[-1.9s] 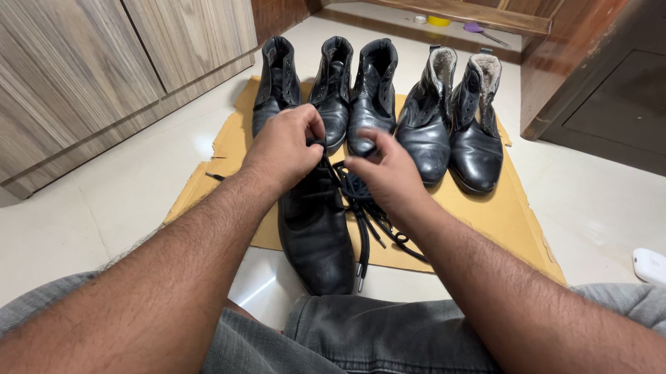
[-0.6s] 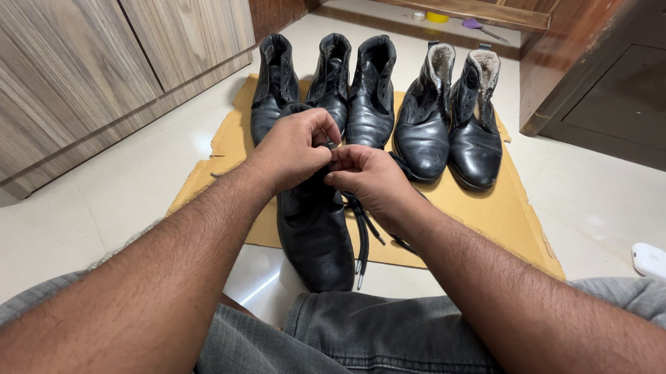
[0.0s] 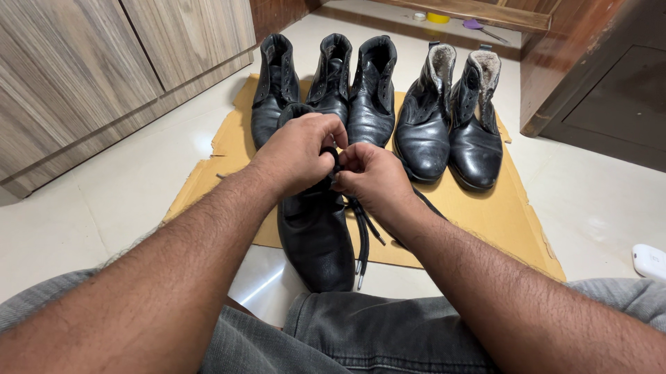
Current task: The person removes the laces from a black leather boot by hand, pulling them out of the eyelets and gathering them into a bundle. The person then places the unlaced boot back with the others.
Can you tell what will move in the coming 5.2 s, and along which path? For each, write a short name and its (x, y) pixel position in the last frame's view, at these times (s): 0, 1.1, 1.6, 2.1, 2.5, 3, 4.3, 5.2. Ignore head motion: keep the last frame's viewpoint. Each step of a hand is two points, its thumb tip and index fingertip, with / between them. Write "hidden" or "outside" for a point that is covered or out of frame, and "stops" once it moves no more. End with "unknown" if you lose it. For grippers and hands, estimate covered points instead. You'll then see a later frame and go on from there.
black bootlace with metal tips: (335, 166) (330, 171) (342, 167) (346, 166) (340, 178) (340, 172) (359, 153) (361, 164)
left hand: (323, 157)/(335, 148) (302, 149)/(311, 154) (329, 162)/(326, 160) (347, 151)/(337, 154) (348, 140)/(343, 141) (333, 152)/(337, 147) (355, 145)/(357, 136) (341, 172)/(338, 155)
right hand: (337, 179)/(336, 166) (345, 173)/(332, 175) (360, 154)/(350, 157) (335, 166)/(337, 165) (343, 147)/(336, 168) (344, 149)/(339, 167) (334, 170)/(335, 162) (378, 133)/(371, 148)

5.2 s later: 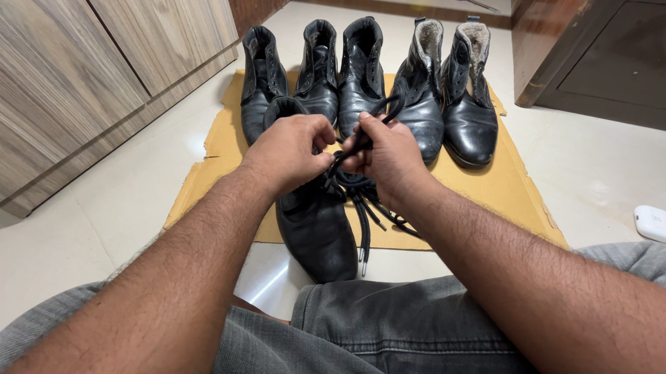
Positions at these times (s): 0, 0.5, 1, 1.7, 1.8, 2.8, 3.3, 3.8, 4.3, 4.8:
black bootlace with metal tips: (352, 148) (356, 146) (341, 143) (324, 145) (324, 146) (314, 161) (304, 164) (303, 168) (295, 164) (281, 146)
left hand: (332, 158)/(328, 141) (301, 162)/(292, 133) (296, 164)/(293, 142) (299, 151)/(301, 135) (298, 148)/(301, 136) (295, 143)/(300, 133) (258, 125)/(265, 121) (298, 175)/(293, 180) (267, 141)/(267, 139) (198, 95)/(208, 99)
right hand: (366, 115)/(360, 130) (373, 122)/(375, 125) (366, 130)/(370, 123) (364, 143)/(358, 121) (361, 144)/(356, 124) (349, 155)/(343, 137) (351, 148)/(345, 137) (320, 194)/(309, 150) (321, 199)/(317, 178) (336, 177)/(335, 184)

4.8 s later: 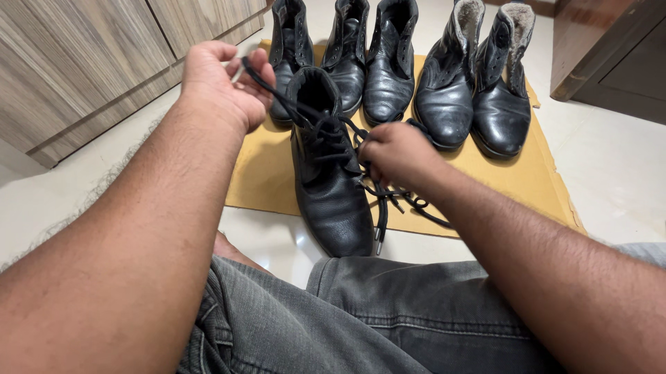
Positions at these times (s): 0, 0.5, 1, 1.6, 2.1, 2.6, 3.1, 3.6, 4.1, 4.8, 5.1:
black bootlace with metal tips: (309, 114) (276, 119) (284, 134) (339, 133) (342, 137) (352, 137) (357, 138) (359, 129) (364, 121) (365, 113) (358, 126)
left hand: (232, 53)/(241, 59) outside/(90, 39) (258, 92)/(236, 82) (332, 137)/(326, 128) (318, 125)/(316, 111) (340, 138)/(344, 127) (374, 112)/(368, 93) (359, 107)/(358, 95) (351, 121)/(346, 118) (366, 88)/(363, 87) (341, 114)/(344, 117)
right hand: (363, 152)/(360, 159) (349, 162)/(343, 125) (344, 167)/(334, 130) (345, 165)/(339, 140) (352, 155)/(358, 149) (353, 139)/(358, 136) (343, 136)/(345, 138) (360, 118)/(352, 126) (389, 105)/(381, 114) (353, 115)/(345, 126) (380, 101)/(368, 116)

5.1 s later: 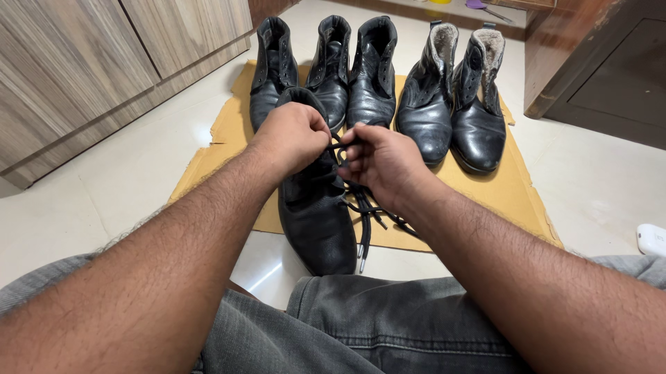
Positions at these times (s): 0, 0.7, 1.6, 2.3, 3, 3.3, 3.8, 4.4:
black bootlace with metal tips: (338, 149) (341, 142) (350, 136) (350, 137) (347, 149) (345, 155) (338, 153) (343, 157)
left hand: (322, 137)/(325, 140) (327, 139)/(324, 141) (343, 133)/(340, 129) (326, 144)/(340, 137) (321, 155)/(332, 147) (316, 155)/(332, 150) (318, 155)/(325, 140) (304, 147)/(306, 140)
right hand: (359, 126)/(348, 140) (367, 123)/(364, 128) (347, 138)/(341, 144) (372, 119)/(360, 128) (366, 119)/(373, 143) (358, 126)/(373, 148) (343, 146)/(354, 156) (370, 147)/(366, 151)

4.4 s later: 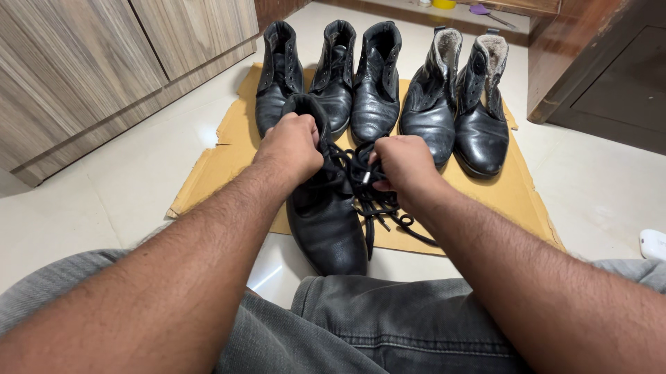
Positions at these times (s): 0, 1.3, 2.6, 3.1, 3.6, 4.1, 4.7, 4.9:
black bootlace with metal tips: (349, 161) (342, 158) (336, 158) (328, 166) (320, 172) (337, 181) (321, 190) (327, 187)
left hand: (310, 151)/(312, 143) (322, 148)/(325, 140) (325, 165)/(324, 167) (332, 149)/(320, 156) (318, 150)/(319, 150) (341, 180)/(332, 185) (333, 147)/(326, 160) (325, 152)/(318, 161)
right hand: (376, 152)/(371, 155) (369, 140)/(372, 129) (339, 157)/(337, 162) (326, 175)/(331, 169) (326, 179)/(321, 174) (338, 156)/(332, 162) (326, 164)/(321, 171) (328, 167)/(320, 173)

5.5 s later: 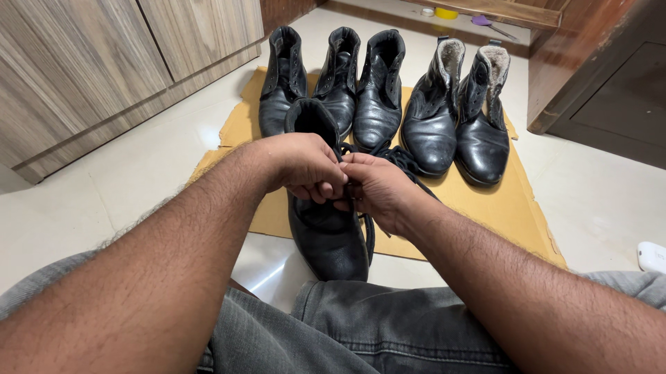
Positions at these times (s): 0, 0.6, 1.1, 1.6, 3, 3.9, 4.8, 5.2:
black bootlace with metal tips: (347, 189) (328, 206) (316, 191) (291, 214) (291, 215) (291, 209) (285, 208) (284, 203)
left hand: (338, 190)/(335, 191) (328, 156)/(318, 163) (341, 170)/(332, 176) (346, 173)/(334, 192) (319, 174)/(312, 183) (323, 177)/(322, 184) (261, 132)/(263, 123) (284, 126)/(293, 123)
right hand: (338, 164)/(334, 167) (322, 187)/(323, 192) (346, 150)/(329, 177) (346, 164)/(339, 178) (328, 165)/(320, 180) (339, 177)/(344, 166) (341, 194)/(342, 183) (353, 191)/(348, 185)

